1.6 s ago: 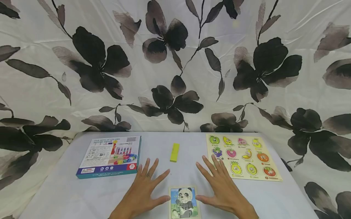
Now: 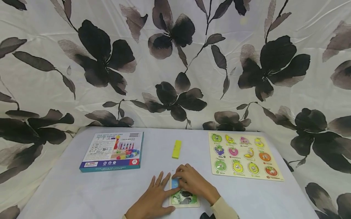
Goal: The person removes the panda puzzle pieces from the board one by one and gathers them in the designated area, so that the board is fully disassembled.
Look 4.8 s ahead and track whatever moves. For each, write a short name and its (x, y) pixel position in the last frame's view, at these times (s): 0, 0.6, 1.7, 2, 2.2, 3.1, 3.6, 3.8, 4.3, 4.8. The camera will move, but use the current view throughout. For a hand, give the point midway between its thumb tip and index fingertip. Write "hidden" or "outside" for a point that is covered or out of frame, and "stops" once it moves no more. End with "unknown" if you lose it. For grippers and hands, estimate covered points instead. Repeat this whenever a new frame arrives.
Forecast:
blue sky corner puzzle piece: (175, 182) (175, 182) (175, 180) (175, 180) (176, 180) (204, 179) (207, 183) stops
right hand: (170, 178) (171, 176) (170, 176) (170, 178) (171, 177) (199, 173) (203, 179) (203, 179) (202, 179) (183, 175)

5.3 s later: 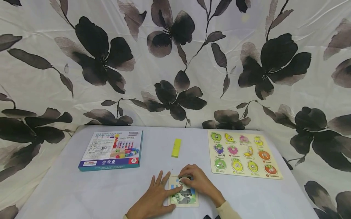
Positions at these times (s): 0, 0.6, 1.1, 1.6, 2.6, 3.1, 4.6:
panda face puzzle piece: (182, 180) (181, 180) (182, 180) (184, 179) (190, 176) (208, 175) (219, 183)
right hand: (174, 177) (173, 180) (172, 179) (175, 176) (186, 171) (204, 171) (213, 178)

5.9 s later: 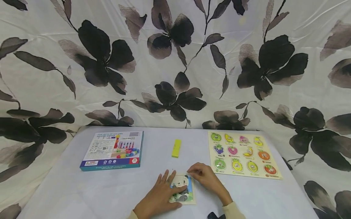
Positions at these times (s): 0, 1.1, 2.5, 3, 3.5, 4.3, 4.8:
panda ear corner puzzle piece: (188, 179) (186, 179) (186, 177) (189, 175) (217, 173) (231, 183) (231, 183)
right hand: (184, 173) (181, 177) (180, 175) (185, 172) (211, 170) (225, 178) (225, 178)

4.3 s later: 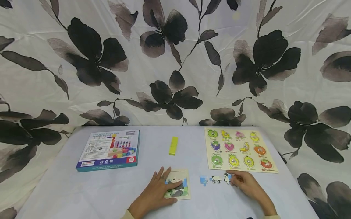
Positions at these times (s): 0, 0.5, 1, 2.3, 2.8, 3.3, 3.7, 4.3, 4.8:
right hand: (223, 174) (222, 174) (204, 169) (167, 177) (168, 177) (165, 178) stops

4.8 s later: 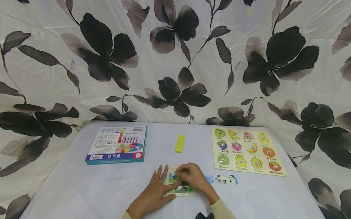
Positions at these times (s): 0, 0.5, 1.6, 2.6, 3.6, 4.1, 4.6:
blue and green bamboo puzzle piece: (174, 177) (198, 174) (211, 191) stops
left hand: (174, 187) (175, 187) (170, 178) (171, 180) (175, 188) (175, 188) (179, 188)
right hand: (171, 173) (194, 170) (207, 185) (187, 175) (177, 174) stops

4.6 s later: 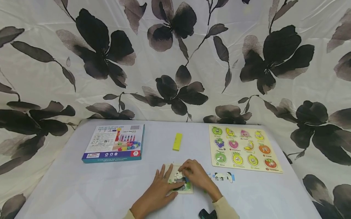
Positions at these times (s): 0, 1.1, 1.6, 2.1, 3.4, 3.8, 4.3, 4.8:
panda body puzzle piece: (180, 178) (179, 178) (179, 177) (185, 172) (221, 187) (221, 189) (222, 190) hidden
right hand: (176, 170) (174, 172) (174, 171) (181, 167) (216, 183) (216, 184) (209, 174) (183, 168)

